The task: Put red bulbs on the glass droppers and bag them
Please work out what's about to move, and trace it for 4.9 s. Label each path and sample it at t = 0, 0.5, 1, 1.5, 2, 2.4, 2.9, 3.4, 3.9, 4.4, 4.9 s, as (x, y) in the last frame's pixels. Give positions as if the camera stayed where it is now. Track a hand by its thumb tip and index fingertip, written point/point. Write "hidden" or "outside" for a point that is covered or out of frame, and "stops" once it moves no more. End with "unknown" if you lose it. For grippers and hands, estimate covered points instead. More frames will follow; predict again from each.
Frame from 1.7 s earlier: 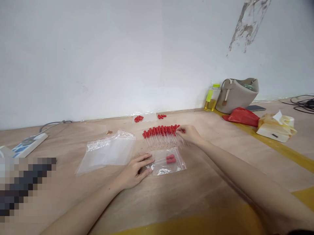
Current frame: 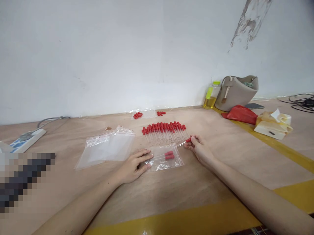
red-bulb glass dropper: (184, 142) (175, 148) (165, 155) (163, 155) (163, 155) (163, 155) (163, 155) hidden hidden hidden hidden
red-bulb glass dropper: hidden hidden hidden (174, 127) (187, 127) (186, 141) (180, 145) (164, 153) (160, 151) stops
red-bulb glass dropper: hidden hidden hidden hidden hidden hidden hidden hidden hidden (176, 128) (186, 139)
left hand: (149, 165)/(155, 156) (150, 165)/(153, 152) (149, 165)/(153, 152) (149, 166)/(149, 162) (149, 166)/(154, 156) (149, 165)/(154, 156) (149, 165)/(154, 155) (149, 165)/(153, 152) (149, 165)/(155, 157) stops
right hand: (190, 136)/(192, 137) (183, 143)/(185, 144) (178, 149)/(175, 149) (171, 121)/(170, 122) (189, 116)/(190, 119) (195, 131)/(198, 134) (187, 139)/(188, 140) (176, 150)/(174, 149) (180, 131)/(178, 130) (173, 123)/(172, 123) (194, 130)/(197, 131)

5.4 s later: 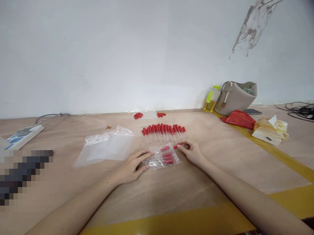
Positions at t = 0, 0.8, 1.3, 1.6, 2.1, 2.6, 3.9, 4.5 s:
clear zip bag: (161, 157) (162, 156) (162, 157) (163, 155) (163, 161) (162, 165) (164, 165) (167, 166)
left hand: (148, 165)/(154, 154) (148, 166)/(154, 155) (149, 166)/(156, 157) (148, 163)/(152, 151) (151, 174)/(157, 164) (152, 186)/(161, 167) (152, 184)/(163, 167) (151, 188)/(164, 175)
right hand: (177, 146)/(178, 146) (174, 151)/(171, 144) (171, 153)/(176, 156) (174, 151)/(178, 151) (173, 160)/(175, 160) (173, 166)/(171, 157) (179, 171)/(172, 155) (174, 152)/(174, 154)

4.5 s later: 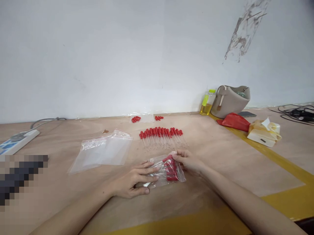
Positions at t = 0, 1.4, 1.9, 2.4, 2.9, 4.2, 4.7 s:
clear zip bag: (164, 170) (193, 137) (194, 138) stops
clear zip bag: hidden (116, 145) (137, 159) (154, 175) (156, 175) (158, 170) (157, 170)
red-bulb glass dropper: hidden hidden hidden (175, 137) (175, 132) (177, 156) (171, 165)
left hand: (148, 193)/(161, 179) (118, 150)/(120, 148) (134, 160)/(141, 154) (148, 184)/(153, 171) (147, 190)/(155, 170) (149, 185)/(154, 166) (150, 183)/(157, 169)
right hand: (170, 156)/(171, 158) (196, 138)/(203, 134) (189, 137)/(188, 137) (175, 135)/(176, 135) (174, 132)/(176, 138) (179, 154)/(180, 153) (175, 168)/(174, 165)

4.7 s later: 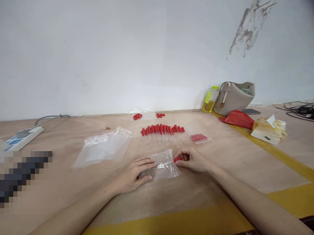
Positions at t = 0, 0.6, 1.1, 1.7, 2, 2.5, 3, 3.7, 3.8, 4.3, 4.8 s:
clear zip bag: (159, 166) (160, 166) (162, 163) (162, 157) stops
red-bulb glass dropper: (173, 161) (169, 165) (167, 161) (162, 159) (162, 159) (162, 159) (162, 159) (162, 159) (162, 159) hidden hidden
red-bulb glass dropper: hidden hidden hidden hidden hidden (174, 131) (188, 142) (169, 153) (167, 153) (162, 162) (162, 162)
left hand: (152, 178)/(159, 165) (152, 179)/(159, 164) (151, 175)/(157, 162) (145, 166)/(152, 161) (144, 165)/(153, 160) (145, 168)/(155, 161) (145, 168)/(154, 164) (148, 172)/(154, 159) (148, 173)/(154, 159) (148, 173)/(154, 159) (147, 170)/(155, 163)
right hand: (176, 164)/(176, 162) (178, 168)/(178, 165) (176, 161)/(175, 159) (179, 151)/(177, 152) (176, 129)/(174, 130) (172, 124)/(173, 125) (195, 133)/(197, 136) (176, 152)/(175, 150) (175, 152)/(174, 150) (173, 157)/(174, 159) (180, 139)/(182, 135)

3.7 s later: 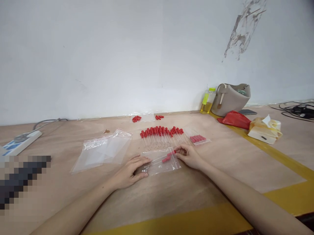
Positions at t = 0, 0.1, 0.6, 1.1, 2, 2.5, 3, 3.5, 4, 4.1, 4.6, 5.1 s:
red-bulb glass dropper: (168, 155) (166, 155) (162, 164) (162, 164) (162, 164) (162, 164) hidden hidden hidden hidden hidden hidden
red-bulb glass dropper: hidden hidden hidden hidden (182, 137) (178, 148) (170, 155) (161, 160) stops
red-bulb glass dropper: hidden hidden hidden hidden hidden hidden hidden hidden (175, 135) (175, 135) (182, 135) (184, 142)
left hand: (148, 175)/(154, 161) (148, 175)/(154, 161) (148, 175)/(154, 161) (147, 172)/(155, 165) (147, 172)/(154, 165) (146, 172)/(151, 156) (146, 172)/(149, 155) (147, 172)/(154, 165) (147, 172)/(154, 164) (146, 172)/(154, 164) (147, 172)/(155, 164) (147, 172)/(153, 160)
right hand: (175, 154)/(174, 152) (174, 154)/(173, 151) (173, 158)/(173, 160) (179, 141)/(181, 137) (182, 135)/(185, 124) (178, 144)/(183, 142) (175, 157)/(177, 153) (175, 154)/(172, 154) (176, 135)/(176, 136) (175, 136)/(176, 136) (180, 135)/(185, 126) (183, 140)/(189, 138)

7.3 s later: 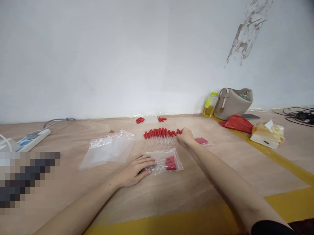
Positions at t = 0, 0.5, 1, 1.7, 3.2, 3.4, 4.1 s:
clear zip bag: (164, 161) (164, 161) (164, 161) (164, 161) (165, 160) (166, 160) (196, 137)
red-bulb glass dropper: (183, 138) (189, 155) (189, 155) (190, 147) (164, 156) hidden hidden
right hand: (179, 134)/(181, 133) (183, 140)/(182, 141) (187, 152)/(190, 149) (196, 147)/(199, 146) (171, 154)/(176, 156) (174, 151)/(175, 154) (200, 137)/(207, 134)

